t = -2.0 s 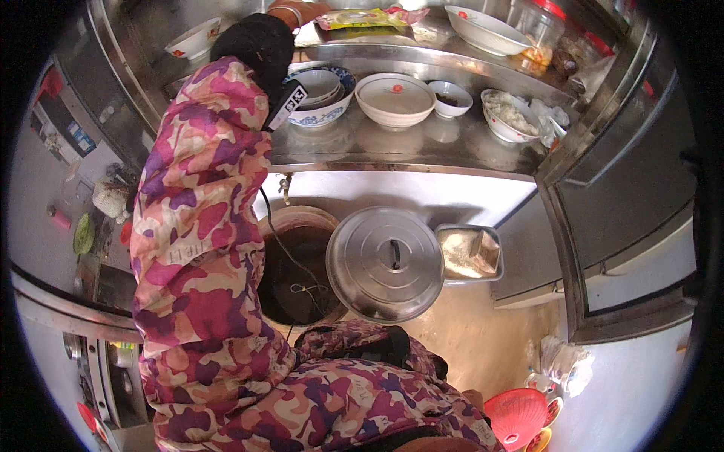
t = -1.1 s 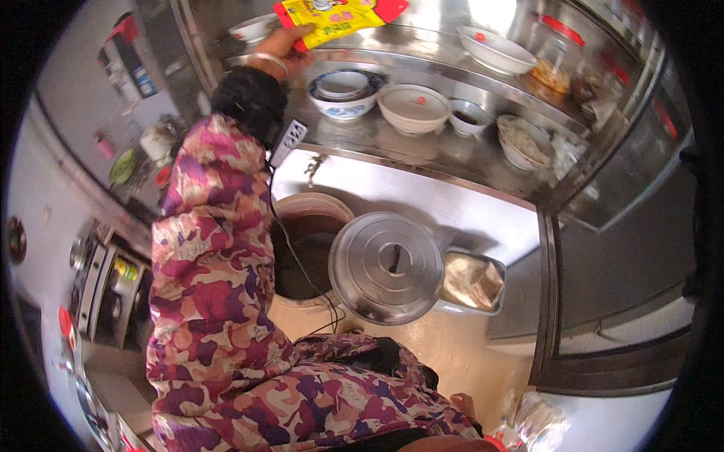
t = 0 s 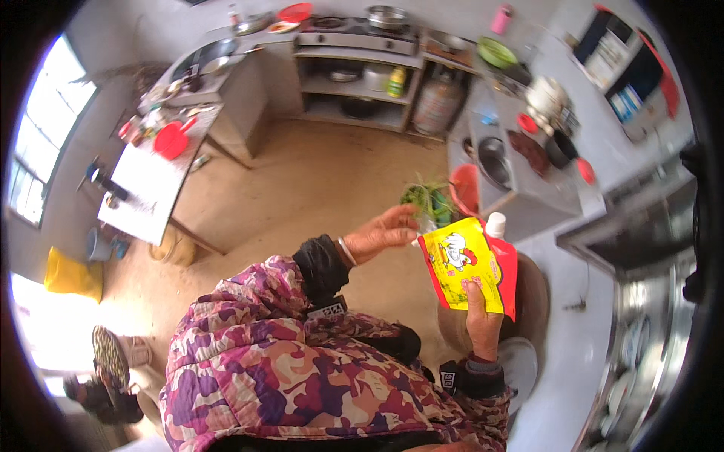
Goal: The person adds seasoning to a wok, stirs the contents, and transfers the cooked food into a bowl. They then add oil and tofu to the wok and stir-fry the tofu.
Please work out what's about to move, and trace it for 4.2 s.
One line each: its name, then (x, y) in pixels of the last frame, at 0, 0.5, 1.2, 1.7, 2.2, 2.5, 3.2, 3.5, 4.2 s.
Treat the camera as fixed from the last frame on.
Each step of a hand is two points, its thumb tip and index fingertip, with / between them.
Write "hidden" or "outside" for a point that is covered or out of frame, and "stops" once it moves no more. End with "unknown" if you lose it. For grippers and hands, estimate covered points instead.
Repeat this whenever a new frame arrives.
yellow and red seasoning pouch: (468, 266) (387, 218) (348, 166) (316, 121) (311, 118) (312, 115) (319, 123) (312, 105) (304, 76)
small white screw cap: (496, 224) (369, 181) (347, 138) (321, 89) (318, 91) (312, 95) (325, 88) (359, 77) (347, 66)
left hand: (417, 238)/(424, 216) (372, 193)/(379, 188) (347, 155)/(341, 158) (324, 107)/(319, 109) (317, 108)/(311, 111) (312, 109)/(306, 112) (317, 117)/(315, 118) (298, 106)/(299, 102) (282, 68)/(282, 69)
right hand: (473, 285)/(475, 272) (395, 229)/(388, 212) (351, 139)/(349, 129) (328, 88)/(324, 84) (320, 94)/(324, 87) (319, 95)/(314, 90) (339, 86)/(328, 85) (354, 75)/(353, 72) (350, 85)/(340, 90)

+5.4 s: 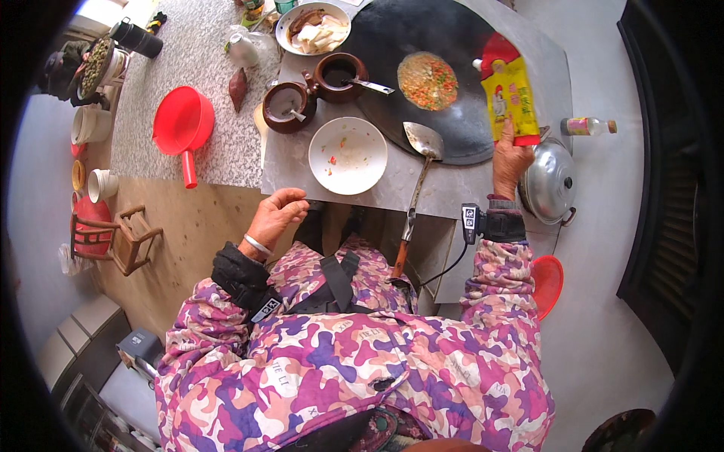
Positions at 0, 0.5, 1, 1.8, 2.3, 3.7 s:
yellow and red seasoning pouch: (509, 93) (502, 91) (501, 99) (511, 105) (508, 101) (366, 144)
left hand: (303, 201)/(305, 195) (304, 201)/(307, 195) (304, 200)/(307, 194) (304, 201)/(308, 195) (304, 202)/(308, 196) (359, 181)/(367, 166)
right hand: (508, 120)/(512, 119) (502, 120)/(507, 116) (500, 124)/(503, 123) (507, 129)/(512, 127) (507, 126)/(511, 124) (407, 163)/(392, 153)

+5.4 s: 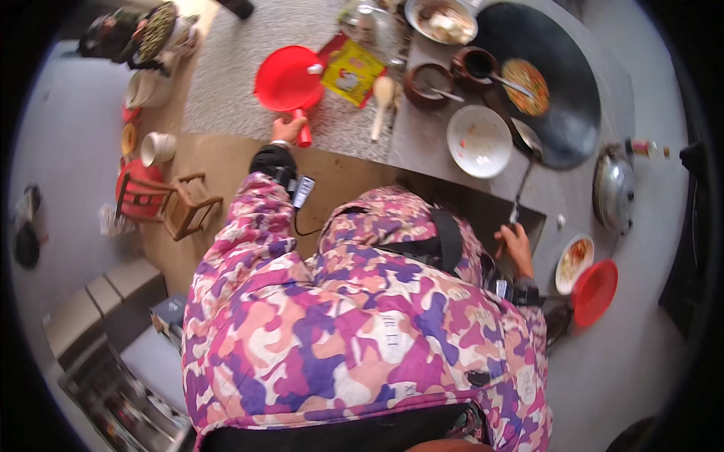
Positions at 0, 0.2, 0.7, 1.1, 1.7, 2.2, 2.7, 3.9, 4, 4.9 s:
red plastic water scoop: (290, 81) (284, 80) (275, 76) (394, 86) (369, 54) (270, 87) (261, 101) (308, 143) stops
empty white bowl: (480, 141) (480, 141) (480, 141) (480, 141) (480, 141) (474, 128) (505, 157) (457, 178) (444, 178) (331, 145)
left hand: (305, 114)/(297, 116) (299, 121)/(295, 123) (277, 141)/(273, 142) (353, 158)/(347, 149) (339, 137)/(340, 135) (278, 129)/(281, 130) (277, 134)/(278, 136) (385, 160)/(400, 145) (381, 161)/(393, 144) (297, 151)/(309, 135)
right hand: (505, 234)/(506, 231) (505, 221)/(512, 216) (511, 209)/(519, 207) (511, 207)/(518, 205) (506, 188)/(504, 188) (461, 152)/(457, 150) (495, 183)/(492, 179) (447, 193)/(436, 184) (438, 191)/(427, 183) (504, 46)/(503, 44)

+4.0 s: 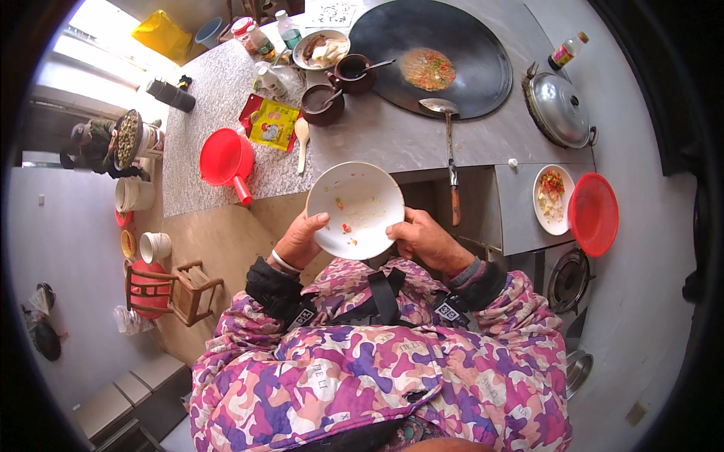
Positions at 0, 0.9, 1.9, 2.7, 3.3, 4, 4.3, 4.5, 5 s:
empty white bowl: (355, 210) (269, 203) (262, 243) (241, 214) (389, 274) (570, 217) (583, 220) (586, 192) (584, 169)
gray-brown dishcloth: hidden (417, 85) (465, 117) (361, 25) (511, 311) (543, 249) (542, 191) (537, 177) (529, 167)
left hand: (326, 212)/(342, 194) (258, 217)/(272, 201) (245, 265)/(263, 252) (217, 229)/(234, 218) (334, 235)/(351, 225) (519, 176)/(510, 178) (534, 184)/(523, 181) (541, 166)/(529, 164) (551, 134)/(540, 131)
right hand: (391, 228)/(382, 224) (434, 67)/(434, 64) (456, 80)/(458, 82) outside (539, 315)/(529, 300) (568, 257)/(560, 241) (552, 194)/(551, 192) (535, 166)/(534, 166) (536, 171)/(533, 170)

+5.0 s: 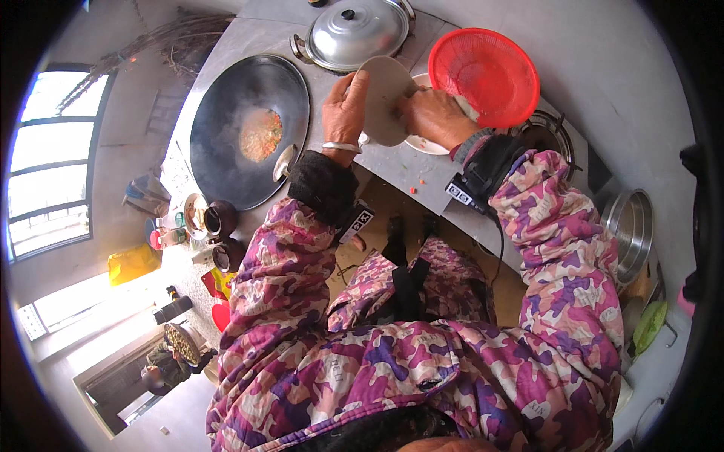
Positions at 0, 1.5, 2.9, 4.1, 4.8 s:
empty white bowl: (385, 101) (250, 333) (272, 323) (229, 339) (231, 312)
gray-brown dishcloth: (407, 110) (434, 184) (400, 181) (387, 241) (415, 310)
metal spatula with wooden handle: (287, 169) (287, 169) (287, 169) (287, 169) (329, 198)
left hand: (361, 75)/(363, 76) (274, 281)/(282, 270) (290, 326)/(297, 313) (275, 293)/(280, 281) (288, 247)/(290, 239)
right hand: (408, 113)/(409, 111) (449, 185)/(448, 169) (395, 176)/(386, 166) (379, 224)/(374, 212) (374, 214)/(382, 211)

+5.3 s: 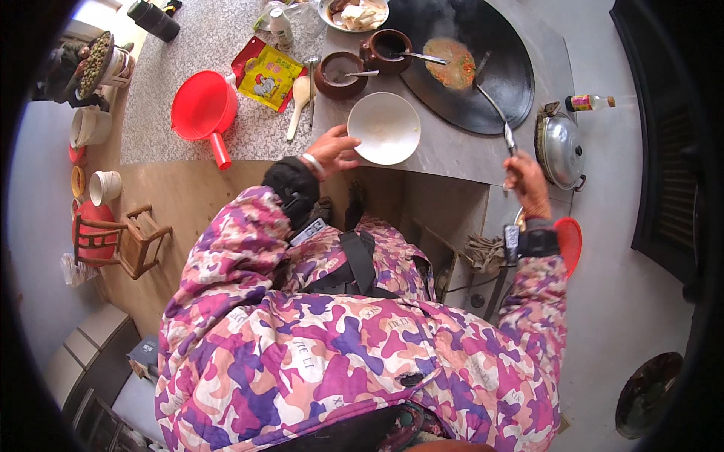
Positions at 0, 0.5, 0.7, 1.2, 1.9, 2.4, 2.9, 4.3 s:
empty white bowl: (384, 129) (295, 180) stops
metal spatula with wooden handle: (499, 114) (500, 118) (493, 115) (495, 75) (493, 111) (499, 129) (467, 63) (504, 99)
left hand: (348, 144)/(346, 134) (239, 264)/(238, 260) (241, 277)/(242, 274) (245, 266)/(245, 262) stops
right hand: (508, 158)/(504, 158) (527, 125)/(519, 118) (522, 128)/(514, 117) (523, 97)/(515, 85) (538, 122)/(524, 108) (550, 134)/(536, 120) (507, 86)/(501, 79) (538, 110)/(530, 106)

